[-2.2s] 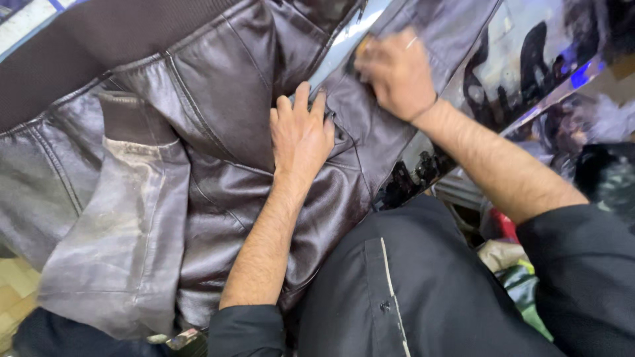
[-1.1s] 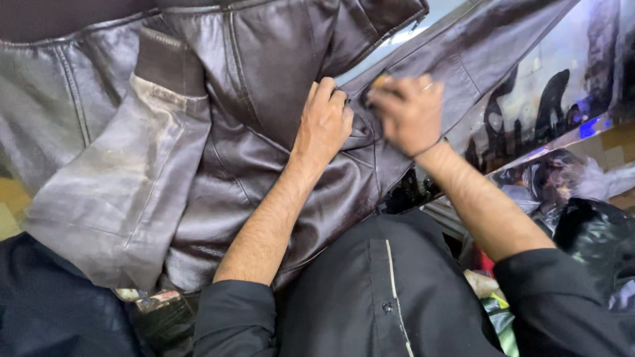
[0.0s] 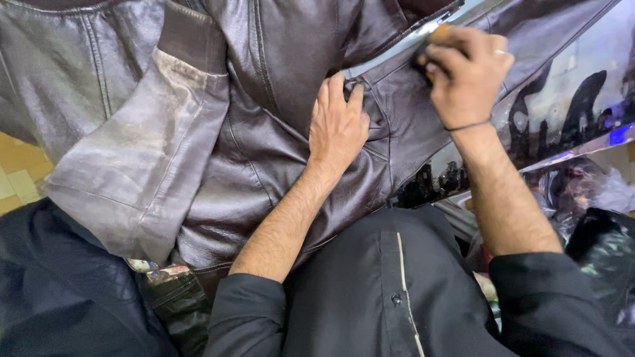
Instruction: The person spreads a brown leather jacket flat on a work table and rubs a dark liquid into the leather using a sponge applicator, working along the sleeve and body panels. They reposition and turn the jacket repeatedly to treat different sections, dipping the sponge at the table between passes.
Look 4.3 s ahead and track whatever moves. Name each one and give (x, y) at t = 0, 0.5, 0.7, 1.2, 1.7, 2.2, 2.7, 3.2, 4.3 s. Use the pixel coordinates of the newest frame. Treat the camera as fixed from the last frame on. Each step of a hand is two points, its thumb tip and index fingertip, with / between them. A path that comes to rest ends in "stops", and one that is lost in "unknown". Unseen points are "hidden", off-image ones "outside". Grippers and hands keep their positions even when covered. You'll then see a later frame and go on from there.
brown leather jacket: (268, 119) (281, 106) (278, 107) (283, 113) (287, 120) (282, 127) (277, 118) (282, 116) (280, 111)
black-stained orange sponge: (437, 42) (440, 49) (436, 48) (433, 42) (427, 63) (375, 59) (388, 88) (377, 65) (389, 72)
left hand: (362, 113)/(358, 85) (361, 116)/(353, 112) (360, 108)/(340, 106) (359, 99)/(351, 91) (358, 100)/(365, 74) (364, 98)/(363, 82) (362, 93)/(363, 81) (361, 92)/(361, 92) (359, 92)/(360, 78)
right hand: (428, 75)/(421, 66) (458, 49)/(453, 27) (455, 49)/(452, 28) (456, 40)/(450, 20) (431, 59)/(438, 34) (396, 75)/(378, 78) (409, 86)/(389, 93) (393, 72)/(375, 73) (420, 62)/(401, 63)

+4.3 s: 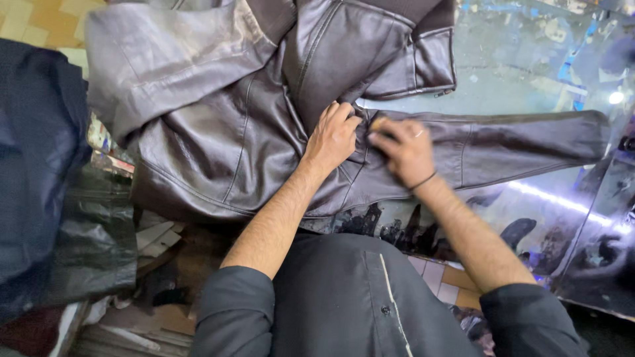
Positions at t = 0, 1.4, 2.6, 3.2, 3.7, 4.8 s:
brown leather jacket: (288, 104) (288, 119) (273, 117) (273, 104) (281, 110) (274, 120)
black-stained orange sponge: (381, 127) (471, 139) (374, 172) (415, 142) (468, 165) (353, 207)
left hand: (353, 129)/(359, 119) (371, 202)/(368, 154) (350, 208)/(353, 157) (345, 207)/(350, 156) (339, 205)/(350, 167) (329, 186)/(344, 157)
right hand: (406, 134)/(392, 125) (443, 170)/(438, 160) (389, 183)/(379, 173) (415, 160)/(409, 150) (456, 183)/(465, 171) (379, 214)/(359, 200)

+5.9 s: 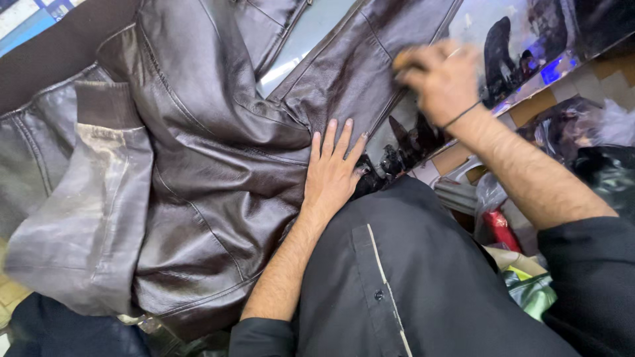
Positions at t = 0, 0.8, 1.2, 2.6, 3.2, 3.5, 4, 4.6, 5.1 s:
brown leather jacket: (203, 154) (200, 145) (203, 155) (233, 165) (236, 164) (237, 168) (236, 170) (229, 166) (231, 163)
black-stained orange sponge: (407, 63) (402, 67) (393, 83) (377, 103) (356, 131) (347, 138) (336, 151) (330, 159) (370, 105)
left hand: (361, 172)/(364, 135) (360, 176)/(368, 138) (345, 186)/(349, 154) (333, 176)/(323, 147) (318, 169)/(308, 142) (317, 166)/(305, 140) (310, 165)/(307, 141) (304, 161)/(299, 136) (312, 165)/(305, 139)
right hand: (413, 86)/(399, 83) (412, 98)/(393, 93) (406, 101)/(392, 92) (381, 128)/(363, 127) (369, 151)/(347, 149) (359, 159)/(339, 162) (356, 167)/(337, 167) (350, 166)/(334, 174) (373, 137)/(361, 130)

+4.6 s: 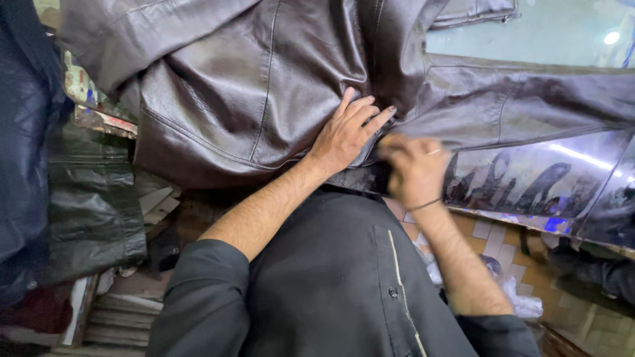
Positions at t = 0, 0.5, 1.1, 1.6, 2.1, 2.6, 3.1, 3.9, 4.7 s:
brown leather jacket: (313, 69) (317, 69) (315, 67) (305, 62) (308, 58) (310, 44) (316, 30) (320, 47) (340, 57)
black-stained orange sponge: (389, 147) (474, 139) (487, 154) (403, 151) (528, 126) (448, 109) (443, 124) (619, 181) outside
left hand: (367, 129)/(391, 108) (369, 138)/(390, 114) (366, 148)/(384, 128) (354, 153)/(373, 133) (371, 151)/(396, 131) (360, 143)/(375, 99) (365, 146)/(377, 101) (355, 181)/(367, 154) (339, 145)/(339, 132)
right hand: (396, 166)/(380, 160) (442, 162)/(445, 149) (469, 170)/(460, 157) (405, 161)/(399, 152) (468, 152)/(468, 138) (414, 133)/(411, 122) (425, 140)/(423, 128) (569, 187)/(608, 178) (626, 66)/outside

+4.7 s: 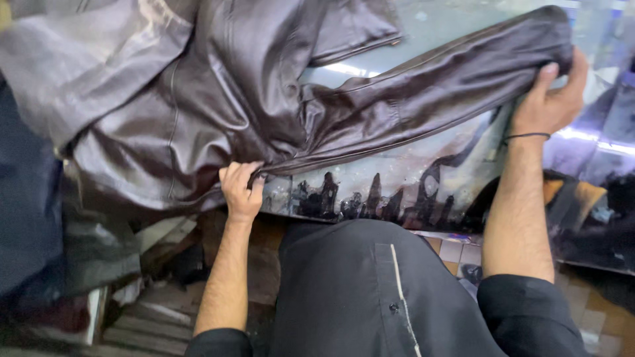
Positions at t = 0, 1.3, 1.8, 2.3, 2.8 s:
brown leather jacket: (233, 104) (227, 113) (233, 85) (151, 137) (92, 89)
left hand: (262, 176)/(260, 164) (280, 190)/(261, 162) (253, 192)/(249, 174) (0, 236)/outside outside
right hand: (552, 65)/(578, 43) (564, 72)/(574, 55) (544, 80)/(561, 35) (430, 128)/(437, 114) (459, 162)/(480, 156)

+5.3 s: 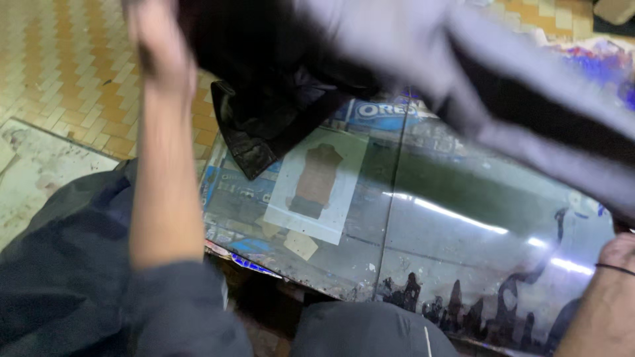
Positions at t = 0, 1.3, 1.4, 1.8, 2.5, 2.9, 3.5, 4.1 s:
brown leather jacket: (347, 60) (332, 196) (335, 180) (335, 158) (332, 167) (332, 167) (336, 173) (332, 174)

